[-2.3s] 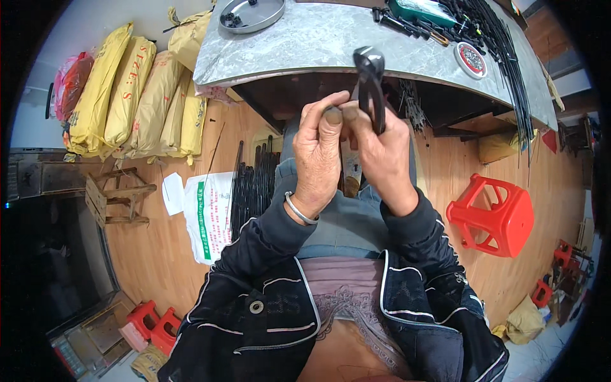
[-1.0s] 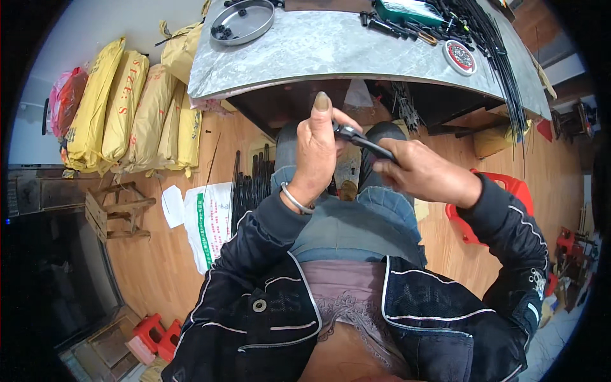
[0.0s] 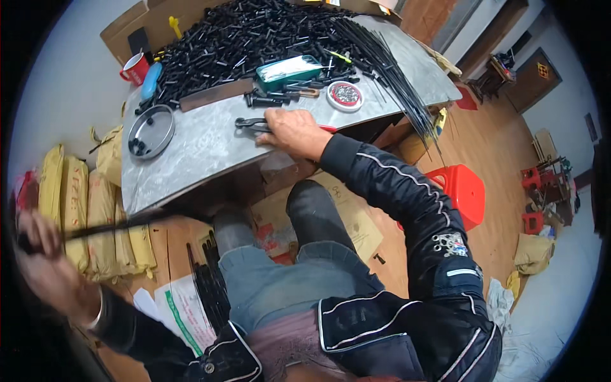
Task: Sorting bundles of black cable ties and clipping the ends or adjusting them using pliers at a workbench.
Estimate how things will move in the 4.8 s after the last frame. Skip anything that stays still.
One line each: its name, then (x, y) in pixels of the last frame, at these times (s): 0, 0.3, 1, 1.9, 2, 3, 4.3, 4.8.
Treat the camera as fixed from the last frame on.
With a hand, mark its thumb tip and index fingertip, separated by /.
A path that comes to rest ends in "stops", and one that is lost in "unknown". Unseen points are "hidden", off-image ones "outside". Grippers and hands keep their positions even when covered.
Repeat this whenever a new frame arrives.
tight bundle of black rods: (110, 227) (190, 303) hidden hidden hidden hidden hidden hidden
fanned bundle of thin black rods: hidden hidden hidden outside outside (152, 65) (183, 61) (188, 64)
right hand: (259, 142)/(276, 124) (277, 116)/(286, 104) (403, 75)/(409, 78) (369, 16)/(371, 3) (357, 28)/(358, 15) (161, 105)/(171, 115) (251, 61)/(243, 71) (413, 1)/(402, 2)

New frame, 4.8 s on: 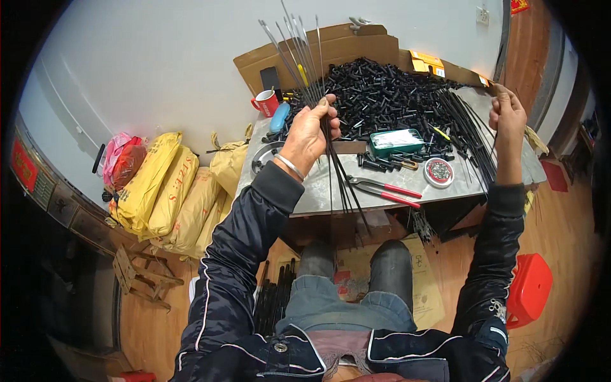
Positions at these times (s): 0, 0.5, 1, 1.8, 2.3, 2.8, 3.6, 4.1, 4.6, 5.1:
red-handled pliers: (382, 190) (382, 190) (382, 190) (382, 190) (378, 187) (376, 177) stops
fanned bundle of thin black rods: (323, 122) (329, 123) (325, 168) (322, 124) (303, 140) (309, 171) (336, 180) (329, 189) (328, 182) (324, 180)
left hand: (325, 102)/(333, 98) (338, 112)/(348, 111) (326, 183)/(337, 188) (308, 97)/(321, 99) (304, 112)/(316, 106) (320, 174)/(338, 170) (347, 196)/(356, 192) (345, 221)/(349, 180) (327, 165)/(339, 162) (327, 162)/(335, 158)
right hand: (500, 87)/(492, 87) (468, 127)/(472, 125) (417, 14)/(404, 22) (434, 146)/(408, 139) (398, 196)/(398, 175) (334, 193)/(327, 155) (335, 126)/(323, 123) (313, 191)/(305, 191) (328, 194)/(324, 189) (402, 135)/(403, 133)

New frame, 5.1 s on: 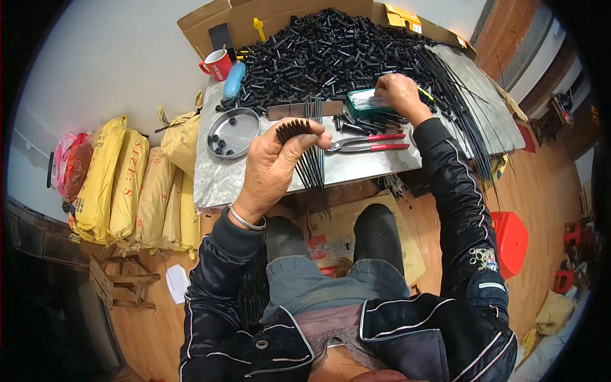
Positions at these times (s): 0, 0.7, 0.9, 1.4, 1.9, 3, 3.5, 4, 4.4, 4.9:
short silver wire: hidden (379, 94) (363, 78) (323, 118) (324, 118) (327, 118) (331, 116) hidden hidden hidden
left hand: (310, 137)/(320, 130) (317, 136)/(327, 125) (317, 130)/(328, 120) (318, 125)/(328, 119) (320, 127)/(330, 124) (323, 129)/(331, 125) (329, 131)/(339, 125) (322, 134)/(324, 118) (318, 129)/(324, 119) (325, 131)/(333, 124)
right hand: (380, 93)/(381, 91) (382, 91)/(384, 89) (368, 83)/(370, 81) (331, 117)/(340, 110) (334, 116)/(341, 109) (334, 124)/(337, 118) (341, 112)/(339, 105) (320, 116)/(323, 105) (318, 112)/(321, 102) (324, 110)/(325, 104)

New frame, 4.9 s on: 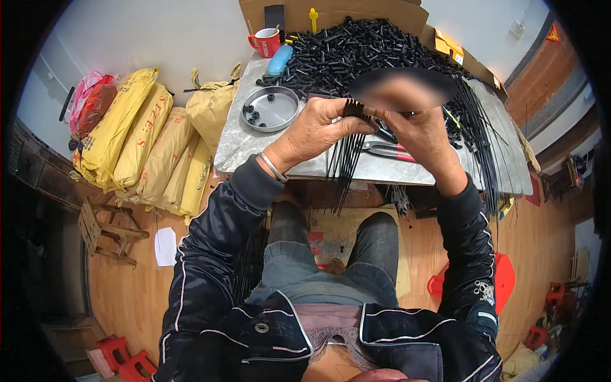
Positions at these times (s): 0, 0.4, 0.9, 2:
left hand: (367, 124)/(374, 120) (368, 127)/(372, 123) (370, 133)/(373, 128) (354, 180)/(342, 132)
right hand: (373, 105)/(375, 99) (367, 110)/(373, 103) (362, 116)/(375, 104) (407, 62)/(403, 65)

